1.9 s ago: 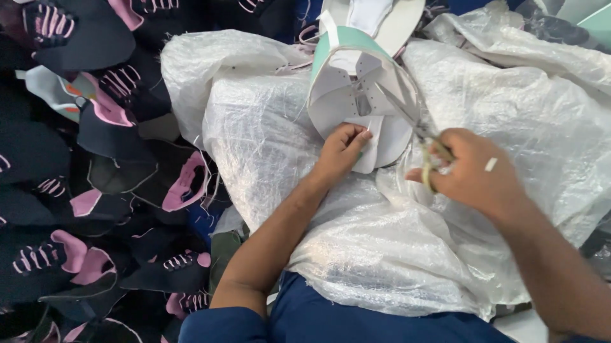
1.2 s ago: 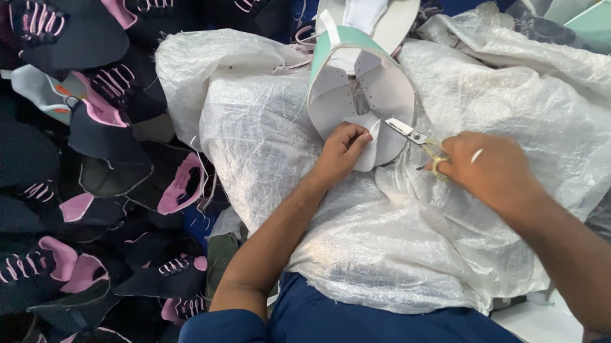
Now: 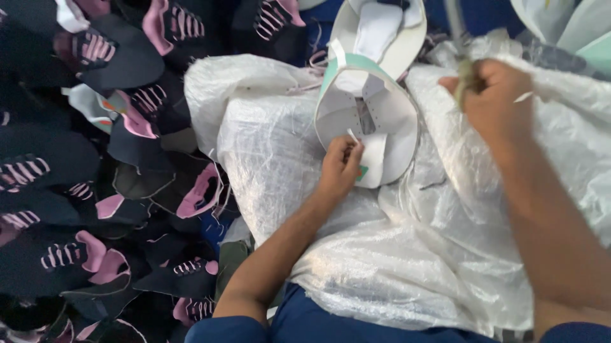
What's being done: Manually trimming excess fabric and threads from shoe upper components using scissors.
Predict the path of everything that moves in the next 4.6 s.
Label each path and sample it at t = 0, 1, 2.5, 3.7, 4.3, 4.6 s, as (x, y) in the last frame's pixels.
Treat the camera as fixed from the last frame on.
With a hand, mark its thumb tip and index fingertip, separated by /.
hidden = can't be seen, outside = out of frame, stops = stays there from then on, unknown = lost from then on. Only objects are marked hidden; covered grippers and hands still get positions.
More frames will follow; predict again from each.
metal scissors with yellowish handles: (461, 52) (511, 29) (430, 82) (422, 96) (403, 107) (389, 112)
mint and white shoe upper: (367, 119) (345, 184) hidden hidden hidden hidden
mint and white shoe upper: (379, 29) (379, 29) (379, 29) (367, 85) (350, 96) (313, 82)
left hand: (360, 149)/(359, 147) (346, 120)/(352, 118) (272, 156)/(246, 129) (343, 158)/(349, 135) (335, 136)/(336, 120) (325, 120)/(319, 109)
right hand: (448, 80)/(459, 83) (466, 62)/(469, 71) (432, 108)/(462, 104) (409, 125)/(426, 118) (409, 126)/(423, 114) (409, 141)/(420, 121)

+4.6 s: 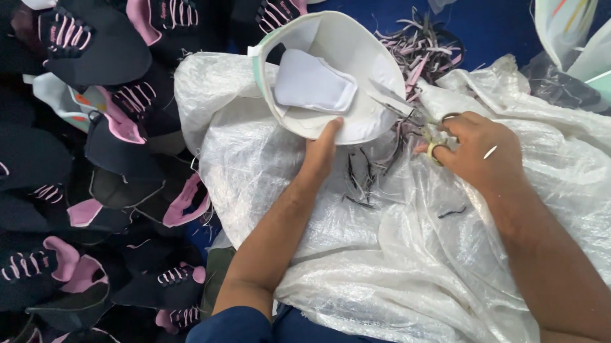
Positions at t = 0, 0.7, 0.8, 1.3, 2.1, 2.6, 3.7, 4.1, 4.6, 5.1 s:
metal scissors with yellowish handles: (412, 117) (412, 119) (411, 119) (408, 126) (419, 121) (414, 125) (477, 112) (554, 92) (434, 104) (395, 133)
mint and white shoe upper: (329, 78) (345, 84) (345, 83) (345, 80) (328, 82) (331, 70) (435, 75) (432, 105) (307, 83) (320, 89)
left hand: (339, 120)/(331, 107) (350, 135)/(344, 114) (347, 136)/(343, 115) (349, 135)/(349, 116) (353, 130)/(353, 117) (339, 119)/(335, 108) (436, 191)/(424, 118) (345, 138)/(365, 124) (287, 111)/(294, 92) (302, 111)/(306, 97)
right hand: (430, 149)/(444, 129) (436, 148)/(443, 128) (439, 144)/(443, 130) (429, 153)/(441, 136) (424, 136)/(447, 130) (430, 131)/(452, 129) (417, 173)/(426, 104) (476, 137)/(448, 89) (417, 145)/(448, 128) (397, 166)/(421, 148)

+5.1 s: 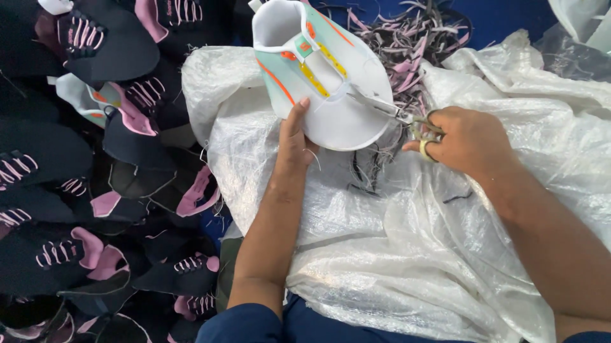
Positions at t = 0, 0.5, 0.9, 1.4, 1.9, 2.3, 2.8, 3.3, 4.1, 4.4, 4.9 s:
metal scissors with yellowish handles: (404, 117) (405, 113) (403, 119) (397, 117) (396, 119) (421, 101) (402, 115) (463, 80) (413, 112) (386, 121) (384, 132)
mint and white shoe upper: (325, 76) (335, 80) (323, 72) (326, 71) (327, 71) (325, 70) (326, 70) (330, 71) (337, 74) (377, 113) (356, 78)
left hand: (305, 101)/(310, 86) (312, 105)/(316, 87) (317, 103)/(315, 84) (324, 108)/(321, 89) (326, 110)/(320, 86) (320, 107)/(316, 84) (320, 108)/(318, 86) (323, 109)/(324, 86) (329, 113)/(325, 90) (370, 155)/(373, 128) (323, 100)/(320, 86)
right hand: (406, 152)/(432, 132) (424, 139)/(440, 122) (403, 156)/(434, 131) (396, 153)/(430, 133) (394, 155)/(429, 137) (409, 130)/(439, 130) (399, 152)/(433, 133) (443, 105)/(460, 116) (418, 129)/(442, 125) (390, 145)/(403, 134) (396, 161)/(398, 151)

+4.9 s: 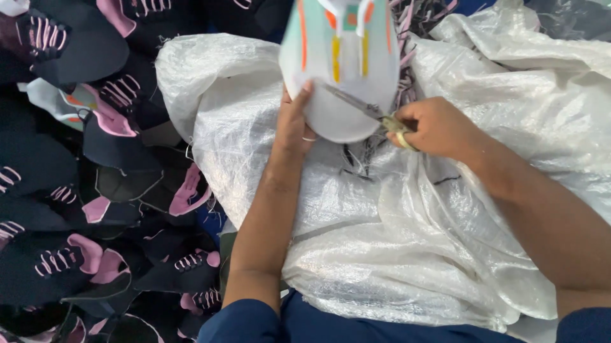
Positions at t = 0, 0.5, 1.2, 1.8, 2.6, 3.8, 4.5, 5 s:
metal scissors with yellowish handles: (377, 113) (387, 95) (415, 76) (422, 69) (432, 61) (417, 75) (480, 34) (489, 71)
mint and white shoe upper: (344, 57) (331, 54) (323, 49) (347, 71) (353, 80) (350, 75) (398, 70) (393, 47)
left hand: (310, 85)/(308, 69) (314, 92)/(314, 70) (317, 100)/(318, 73) (319, 118)/(327, 84) (317, 118)/(328, 86) (319, 117)/(328, 85) (341, 102)/(300, 64) (321, 111)/(335, 103)
right hand: (391, 143)/(393, 133) (390, 134)/(421, 105) (399, 117)/(444, 105) (426, 97)/(451, 84) (437, 93)/(459, 82) (416, 106)/(449, 89) (436, 87)/(427, 68) (435, 115)/(434, 88)

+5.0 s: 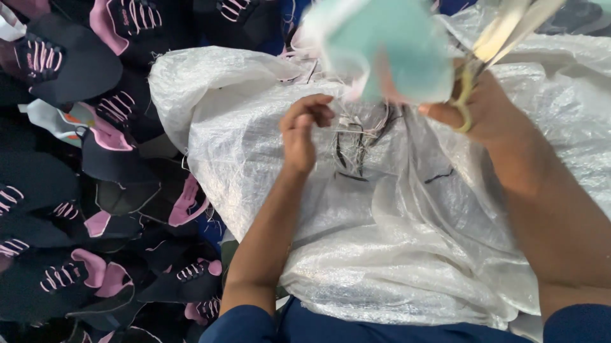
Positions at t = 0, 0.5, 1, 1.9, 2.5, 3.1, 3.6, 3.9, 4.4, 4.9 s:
metal scissors with yellowish handles: (475, 65) (384, 119) (460, 38) (362, 116) (362, 123) (358, 124) (375, 101) (361, 109) (364, 118) (362, 116)
mint and white shoe upper: (377, 48) (346, 92) (319, 88) (290, 95) (301, 99) (300, 99) (266, 96) (291, 101) (247, 72) (281, 83)
left hand: (311, 115)/(326, 106) (276, 124)/(313, 102) (280, 119)/(289, 102) (228, 112)/(247, 92) (247, 119)/(258, 94) (263, 125)/(266, 102) (215, 128)/(236, 102) (247, 130)/(255, 104) (280, 131)/(265, 109) (306, 138)/(299, 122)
right hand: (424, 112)/(422, 85) (400, 115)/(393, 106) (410, 85)/(418, 78) (374, 159)/(390, 125) (371, 167)/(384, 131) (365, 168)/(381, 133) (369, 142)/(398, 112) (362, 140)/(397, 115) (371, 168)/(383, 128) (366, 153)/(388, 135)

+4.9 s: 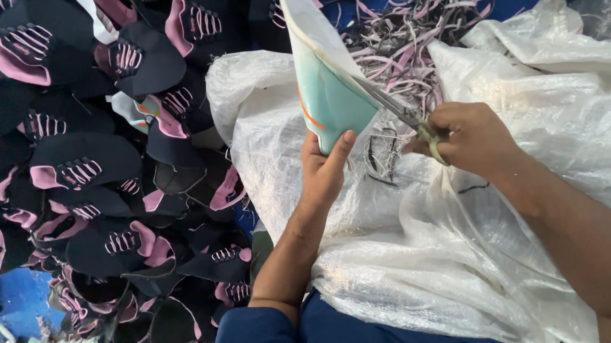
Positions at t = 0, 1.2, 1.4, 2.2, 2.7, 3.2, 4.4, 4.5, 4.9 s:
metal scissors with yellowish handles: (409, 117) (414, 98) (428, 84) (449, 90) (413, 98) (448, 78) (441, 70) (441, 70) (402, 112)
mint and white shoe upper: (329, 81) (349, 79) (332, 75) (376, 84) (312, 87) (295, 88) (432, 167) (418, 175) (319, 131)
left hand: (348, 135)/(343, 119) (385, 145)/(380, 129) (371, 139)/(363, 130) (391, 158)/(391, 140) (342, 138)/(330, 108) (369, 133)/(364, 119) (346, 146)/(348, 118) (369, 164)/(370, 156) (321, 150)/(323, 123)
right hand: (409, 155)/(434, 138) (400, 145)/(431, 125) (408, 126)/(438, 123) (417, 137)/(430, 103) (407, 137)/(422, 115) (421, 114)/(430, 106) (416, 122)/(423, 108) (415, 117)/(425, 111) (397, 148)/(405, 146)

